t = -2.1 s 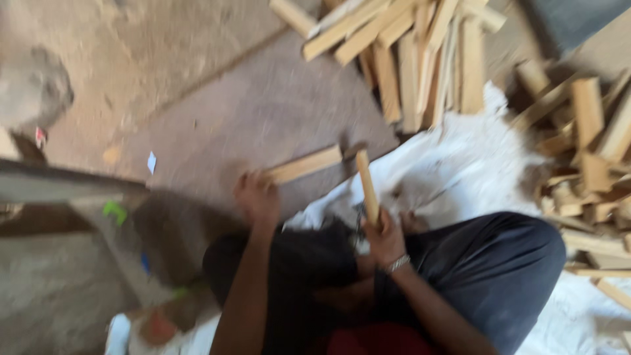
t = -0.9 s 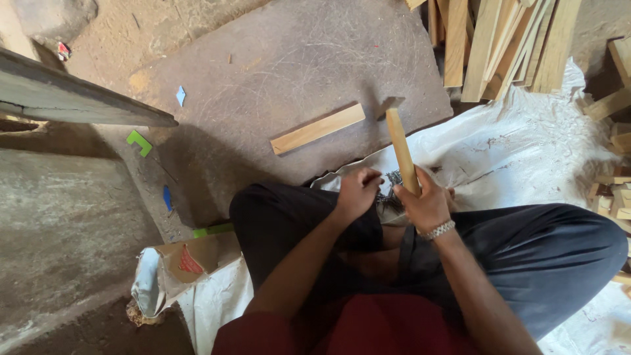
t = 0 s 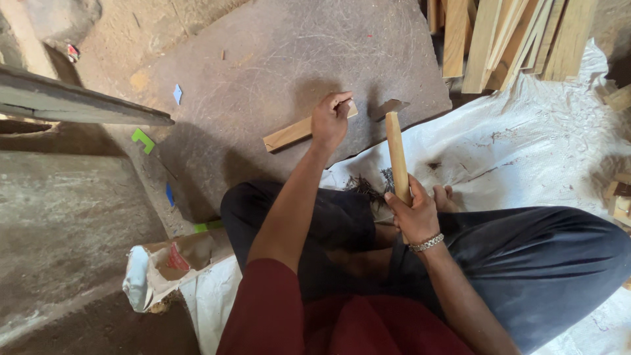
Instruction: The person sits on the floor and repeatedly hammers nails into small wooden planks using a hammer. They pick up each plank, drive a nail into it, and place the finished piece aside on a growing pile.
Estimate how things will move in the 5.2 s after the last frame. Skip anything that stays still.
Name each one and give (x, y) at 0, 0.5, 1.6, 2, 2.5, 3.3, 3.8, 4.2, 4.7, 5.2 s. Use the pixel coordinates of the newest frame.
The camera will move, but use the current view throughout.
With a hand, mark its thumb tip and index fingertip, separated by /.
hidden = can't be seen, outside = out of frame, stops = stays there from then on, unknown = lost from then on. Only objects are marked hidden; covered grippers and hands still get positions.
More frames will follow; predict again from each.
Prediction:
wooden-handled hammer: (397, 158) (396, 153) (364, 136) (375, 132) (399, 166) (442, 132) (435, 126) (423, 164) (418, 163) (403, 168)
light wooden plank: (309, 128) (309, 128) (307, 129) (308, 127) (308, 127) outside outside outside hidden hidden
wooden plank with dark streaks: hidden hidden hidden hidden hidden hidden (581, 9) (588, 37) (360, 114) (338, 123)
left hand: (348, 101)/(350, 94) (348, 102)/(351, 93) (342, 113)/(321, 80) (337, 110)/(322, 79) (337, 117)/(331, 93) outside (530, 92)/(508, 89) (509, 91)/(499, 101) (311, 140)/(310, 123) (320, 145)/(314, 128)
right hand: (386, 195)/(396, 174) (385, 193)/(397, 173) (368, 173)/(385, 146) (370, 173)/(389, 146) (389, 196)/(392, 191) (420, 182)/(419, 179) (413, 187)/(405, 180) (413, 184)/(408, 175) (402, 187)/(402, 191) (389, 193)/(391, 187)

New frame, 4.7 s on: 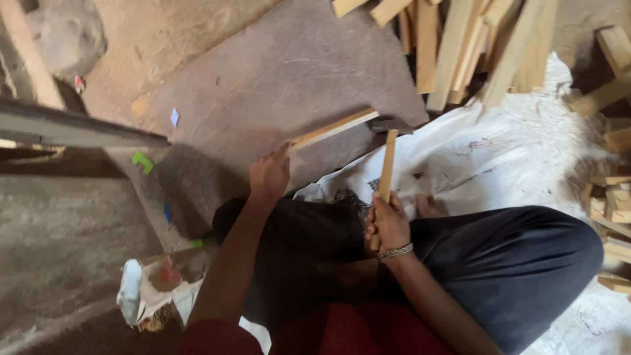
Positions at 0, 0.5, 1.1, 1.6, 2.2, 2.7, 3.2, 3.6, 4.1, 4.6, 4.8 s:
wooden-handled hammer: (387, 173) (374, 177) (364, 157) (370, 166) (365, 164) (371, 164) (371, 161) (371, 160) (372, 157) (371, 155) (366, 154)
wooden plank with dark streaks: (330, 130) (312, 139) (293, 142) stops
left hand: (290, 157)/(289, 141) (299, 160)/(292, 146) (361, 224)/(364, 214) (366, 221)/(369, 218) (365, 221)/(369, 213) (365, 207)/(366, 202) (356, 201)/(354, 193) (334, 132)/(334, 127) (332, 115)/(333, 110) stops
right hand: (375, 195)/(376, 199) (362, 201)/(365, 197) (357, 189)/(378, 166) (362, 204)/(377, 180) (359, 202)/(371, 179) (362, 196)/(373, 175) (361, 195)/(374, 173) (362, 194)/(375, 173) (362, 192)/(374, 171) stops

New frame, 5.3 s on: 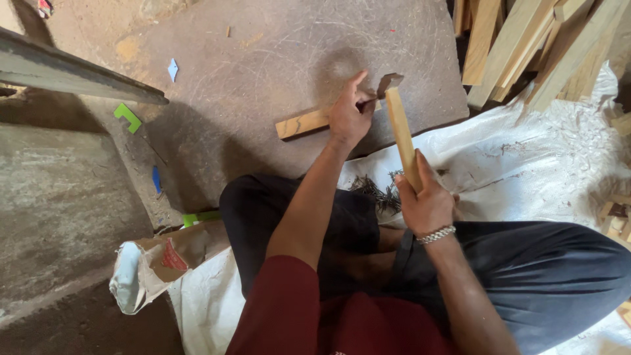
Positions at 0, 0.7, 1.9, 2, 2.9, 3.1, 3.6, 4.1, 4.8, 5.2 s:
wooden-handled hammer: (401, 133) (431, 127) (424, 162) (425, 163) (405, 144) (412, 153) (399, 149) (415, 159) (426, 154) (424, 150)
wooden plank with dark streaks: (325, 117) (324, 119) (291, 115) (293, 118) (329, 118) stops
left hand: (372, 103)/(363, 72) (367, 105)/(355, 69) (263, 91)/(236, 84) (258, 107)/(236, 110) (391, 210)/(390, 207) (392, 213)/(396, 206) (394, 213)/(396, 208) (392, 214)/(397, 206) (375, 103)/(382, 94) (376, 102)/(383, 93)
right hand: (398, 176)/(423, 147) (412, 181)/(446, 155) (408, 198)/(428, 179) (407, 198)/(427, 179) (401, 186)/(425, 156) (404, 195)/(427, 166) (395, 190)/(418, 162) (405, 200)/(422, 174) (412, 196)/(423, 171) (410, 195)/(422, 170)

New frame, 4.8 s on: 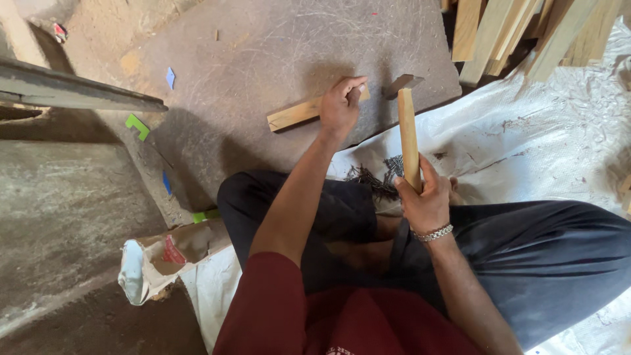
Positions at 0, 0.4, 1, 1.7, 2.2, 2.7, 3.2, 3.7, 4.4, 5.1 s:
wooden-handled hammer: (408, 135) (407, 131) (384, 117) (381, 117) (386, 123) (409, 152) (407, 165) (407, 130) (418, 131) (413, 157)
wooden plank with dark streaks: (317, 108) (317, 108) (314, 111) (318, 109) (323, 107) (320, 105) (489, 97) outside stops
pale greyish wooden plank: hidden hidden hidden hidden hidden hidden hidden outside (583, 34) (374, 94)
left hand: (359, 88)/(365, 78) (359, 86)/(365, 77) (359, 93)/(343, 62) (356, 95)/(333, 59) (353, 97)/(329, 60) (325, 117)/(322, 93) (582, 47)/(568, 44) (569, 74)/(555, 33) (561, 81)/(552, 76) (333, 131)/(339, 115)
right hand: (396, 179)/(407, 153) (395, 178)/(408, 152) (382, 170)/(404, 139) (384, 162)/(406, 130) (383, 169)/(406, 139) (398, 179)/(399, 170) (396, 181)/(394, 166) (390, 186)/(387, 175) (399, 186)/(395, 177) (400, 183)/(399, 177)

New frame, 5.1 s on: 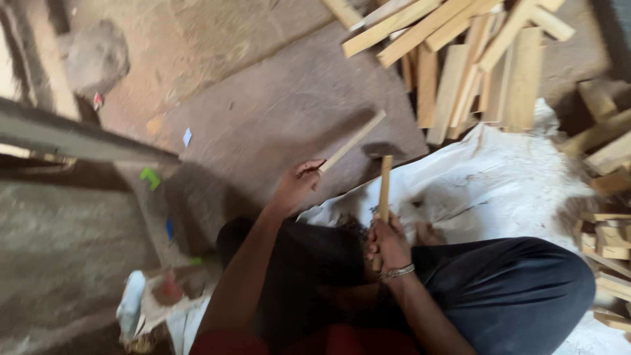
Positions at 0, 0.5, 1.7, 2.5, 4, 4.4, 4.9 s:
wooden-handled hammer: (385, 195) (375, 200) (374, 194) (364, 194) (375, 191) (360, 178) (344, 163)
pale greyish wooden plank: (350, 144) (319, 157) (298, 162) (298, 162) (298, 162) (294, 157) (291, 159)
left hand: (317, 173)/(322, 161) (282, 181)/(283, 158) (311, 186)/(307, 170) (362, 241)/(365, 238) (330, 139)/(330, 135) (331, 142)/(327, 128) (330, 145)/(315, 121)
right hand: (375, 217)/(375, 213) (362, 225)/(368, 218) (361, 221)/(370, 212) (359, 230)/(375, 207) (363, 220)/(375, 202) (355, 212)/(373, 187) (346, 200)/(360, 171)

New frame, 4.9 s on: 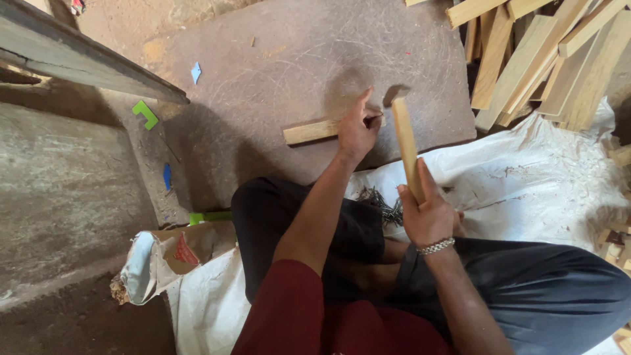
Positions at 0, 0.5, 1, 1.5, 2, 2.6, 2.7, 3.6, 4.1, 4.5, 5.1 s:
wooden-handled hammer: (406, 146) (412, 138) (413, 159) (429, 176) (429, 182) (423, 171) (426, 172) (424, 180) (431, 173) (428, 170) (425, 155)
pale greyish wooden plank: (332, 128) (332, 127) (332, 126) (388, 92) (357, 135) (344, 135) (344, 135) (344, 135) (344, 135) (344, 135) (336, 131)
left hand: (378, 118)/(369, 87) (376, 117)/(365, 85) (370, 122)/(364, 88) (388, 104)/(380, 78) (325, 145)/(313, 130) (395, 228)/(398, 226) (396, 228)/(397, 226) (383, 172)/(385, 163) (385, 118)/(390, 111) (386, 114)/(387, 107) (383, 120)/(383, 101)
right hand: (400, 187)/(424, 158) (406, 186)/(432, 159) (406, 202)/(430, 174) (414, 212)/(439, 192) (413, 215)/(440, 194) (410, 207)/(435, 183) (412, 213)/(435, 190) (413, 218)/(437, 192) (418, 213)/(438, 188) (415, 211)/(436, 186) (416, 198)/(443, 173)

